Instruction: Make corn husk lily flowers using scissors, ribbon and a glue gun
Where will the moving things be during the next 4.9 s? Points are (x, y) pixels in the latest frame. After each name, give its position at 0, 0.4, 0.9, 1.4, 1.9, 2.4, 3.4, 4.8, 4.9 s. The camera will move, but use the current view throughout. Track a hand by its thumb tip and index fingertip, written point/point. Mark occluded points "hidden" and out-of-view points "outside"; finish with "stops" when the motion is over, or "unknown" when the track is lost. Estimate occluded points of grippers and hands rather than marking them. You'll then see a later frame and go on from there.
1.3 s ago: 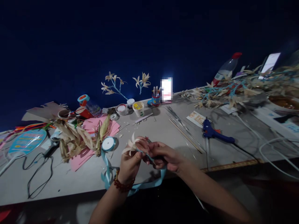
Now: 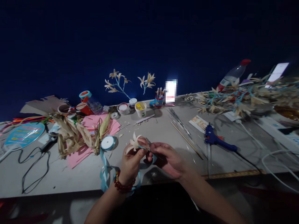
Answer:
small corn husk lily flower: (136, 144) (137, 143) (136, 143) (135, 142) (136, 142) (138, 142) (132, 137) (140, 142) (140, 142)
black-handled scissors: (152, 150) (152, 150) (152, 150) (152, 150) (152, 150) (152, 150) (163, 151) (167, 165) (167, 166)
light blue satin ribbon: (138, 179) (140, 179) (141, 178) (145, 175) (145, 175) (147, 176) (141, 177) (147, 168) (147, 169)
left hand: (146, 148)/(147, 148) (148, 148)/(148, 149) (148, 149)/(148, 150) (145, 147)/(145, 148) (145, 147)/(145, 147) (146, 149)/(147, 148) (139, 144)/(136, 144) (145, 148)/(142, 148) (145, 149)/(142, 149)
right hand: (152, 150)/(152, 152) (152, 150)/(151, 154) (152, 152)/(150, 154) (152, 148)/(151, 152) (151, 151)/(153, 154) (150, 154)/(152, 155) (168, 156)/(169, 155) (171, 179)/(174, 169) (171, 179)/(174, 168)

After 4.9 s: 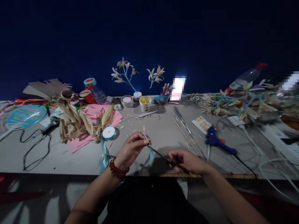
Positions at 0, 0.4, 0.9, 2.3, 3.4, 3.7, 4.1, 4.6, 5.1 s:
black-handled scissors: (167, 160) (168, 159) (169, 159) (169, 159) (169, 157) (169, 157) (168, 155) (170, 155) (165, 144)
left hand: (149, 141)/(145, 141) (148, 142)/(145, 142) (149, 142)/(146, 142) (150, 144)/(147, 143) (154, 144)/(149, 144) (153, 145)/(149, 144) (154, 144)/(149, 143) (156, 145)/(150, 144) (155, 136)/(150, 135)
right hand: (171, 172)/(174, 163) (171, 172)/(175, 163) (172, 173)/(179, 163) (170, 173)/(179, 163) (169, 172)/(178, 161) (170, 172)/(180, 161) (170, 170)/(179, 158) (170, 170)/(179, 158) (167, 154)/(175, 146)

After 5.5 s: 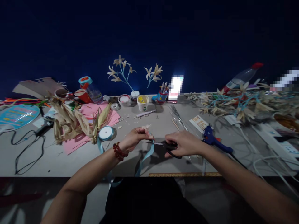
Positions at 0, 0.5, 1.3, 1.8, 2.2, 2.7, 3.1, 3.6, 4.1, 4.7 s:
small corn husk lily flower: (147, 129) (149, 130) (144, 130) (147, 132) (146, 131) (147, 133) (141, 129) (147, 135) (149, 120) (146, 119)
light blue satin ribbon: (143, 162) (142, 164) (99, 163) stops
left hand: (154, 137)/(149, 135) (155, 139)/(149, 138) (149, 132)/(146, 134) (153, 138)/(149, 137) (152, 139)/(149, 139) (152, 141)/(150, 139) (147, 136)/(145, 137) (149, 138)/(149, 138) (135, 128)/(135, 127) (132, 127)/(132, 126)
right hand: (166, 155)/(172, 146) (167, 158)/(174, 148) (170, 151)/(170, 146) (156, 141)/(156, 144) (152, 145)/(154, 147) (152, 146)/(152, 148) (165, 139)/(164, 141) (151, 141)/(151, 141) (159, 121)/(158, 122) (154, 117)/(154, 116)

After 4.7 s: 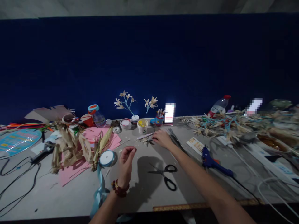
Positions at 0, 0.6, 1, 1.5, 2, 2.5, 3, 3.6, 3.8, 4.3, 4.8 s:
light blue satin ribbon: (100, 194) (100, 194) (100, 194) (95, 207) (92, 213) (130, 210) (141, 211) (103, 207) stops
left hand: (134, 150)/(134, 150) (128, 147)/(129, 147) (124, 145)/(124, 145) (111, 212)/(116, 222) (128, 212)/(131, 211) (129, 210)/(130, 220) (147, 181)/(151, 178) (158, 179)/(163, 190) (158, 181)/(161, 191) (157, 181)/(159, 189) (160, 181)/(164, 192)
right hand: (153, 139)/(153, 139) (142, 201)/(138, 195) (128, 220)/(125, 208) (127, 212)/(126, 207) (133, 204)/(132, 206) outside/(130, 201) (158, 187)/(158, 197) (159, 182)/(159, 181) (162, 178)/(161, 182) (159, 181)/(161, 185) (160, 181)/(162, 187)

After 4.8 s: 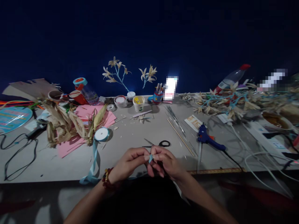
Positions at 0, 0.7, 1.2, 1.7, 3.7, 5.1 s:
light blue satin ribbon: (93, 177) (93, 177) (92, 177) (92, 178) (77, 177) (82, 160)
left hand: (151, 156)/(154, 166) (149, 154)/(149, 161) (151, 155)/(151, 165) (148, 155)/(147, 165) (96, 119)/(101, 116) (132, 166)/(139, 158)
right hand: (152, 155)/(154, 161) (159, 149)/(155, 150) (151, 150)/(152, 156) (150, 154)/(150, 155) (124, 162)/(129, 166) (127, 162)/(123, 149)

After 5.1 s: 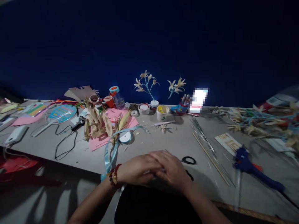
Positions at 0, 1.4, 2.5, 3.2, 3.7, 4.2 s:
left hand: (156, 174)/(164, 168) (159, 154)/(164, 152) (147, 148)/(151, 147) (147, 150)/(151, 148) (149, 153)/(154, 153) (161, 177)/(167, 176)
right hand: (152, 169)/(148, 155) (182, 141)/(181, 142) (177, 124)/(175, 124) (183, 121)/(181, 121) (176, 134)/(174, 135) (147, 182)/(143, 157)

